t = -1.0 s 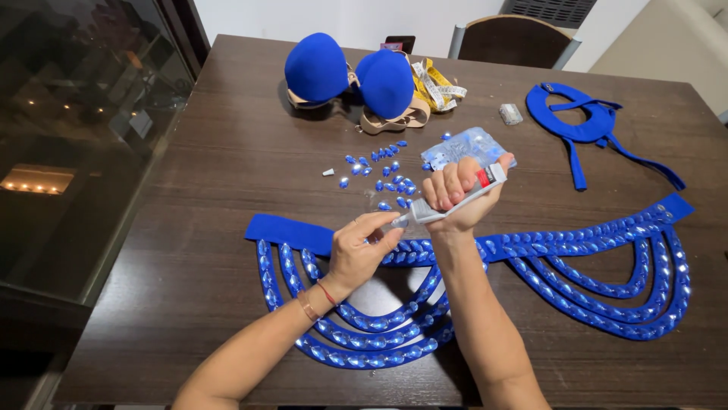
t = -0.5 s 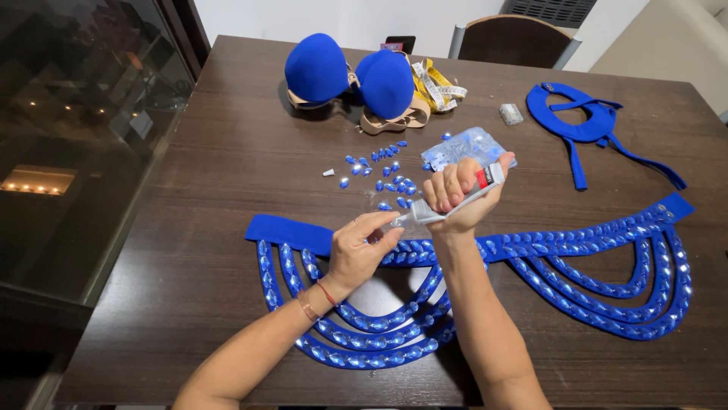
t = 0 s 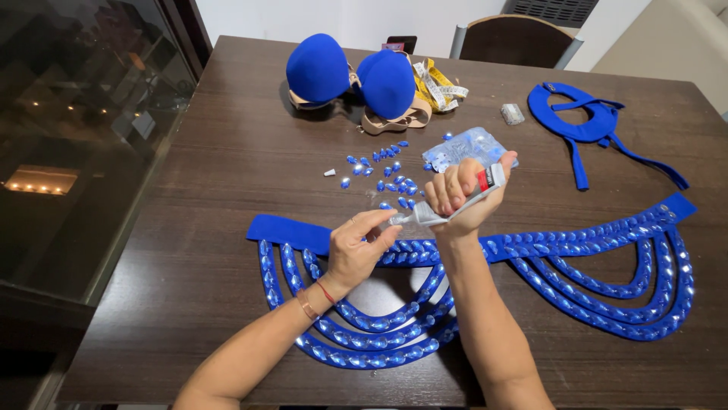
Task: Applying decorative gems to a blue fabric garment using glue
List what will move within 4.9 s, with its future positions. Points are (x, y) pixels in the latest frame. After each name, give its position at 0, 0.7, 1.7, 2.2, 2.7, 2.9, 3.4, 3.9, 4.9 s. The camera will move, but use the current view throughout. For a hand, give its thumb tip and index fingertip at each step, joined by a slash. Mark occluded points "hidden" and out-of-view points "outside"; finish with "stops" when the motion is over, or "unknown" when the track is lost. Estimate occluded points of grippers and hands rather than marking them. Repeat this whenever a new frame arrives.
silver-white glue tube: (454, 198) (469, 188) (519, 190) stops
blue oval gem: (395, 221) (393, 219) (367, 237) (361, 242) (372, 235) (374, 234) (352, 248) (352, 253) hidden
left hand: (398, 228)/(393, 213) (394, 227)/(388, 212) (374, 245)/(368, 233) (372, 248)/(362, 235) (369, 237)/(367, 234) (366, 236)/(368, 234) (354, 253)/(346, 247) (354, 260)/(342, 256) (336, 253)/(340, 246)
right hand: (512, 162)/(468, 191) (534, 159)/(486, 179) (394, 257)/(400, 214) (366, 243)/(367, 224) (373, 230)/(372, 204) (374, 222)/(367, 200) (406, 219)/(408, 197) (384, 268)/(376, 250) (378, 266)/(367, 247)

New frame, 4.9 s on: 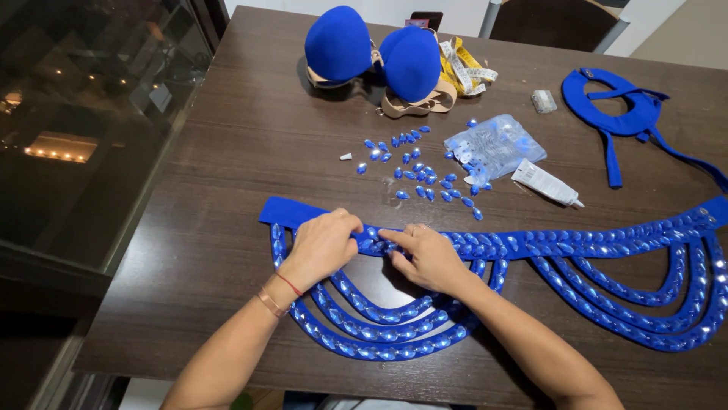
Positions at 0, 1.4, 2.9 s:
silver-white glue tube: (546, 183) (546, 183) (568, 152)
left hand: (350, 240)/(354, 233) (360, 242)/(365, 241) (365, 225)/(361, 218)
right hand: (392, 255)/(381, 235) (490, 195)/(496, 171) (548, 156)/(564, 148)

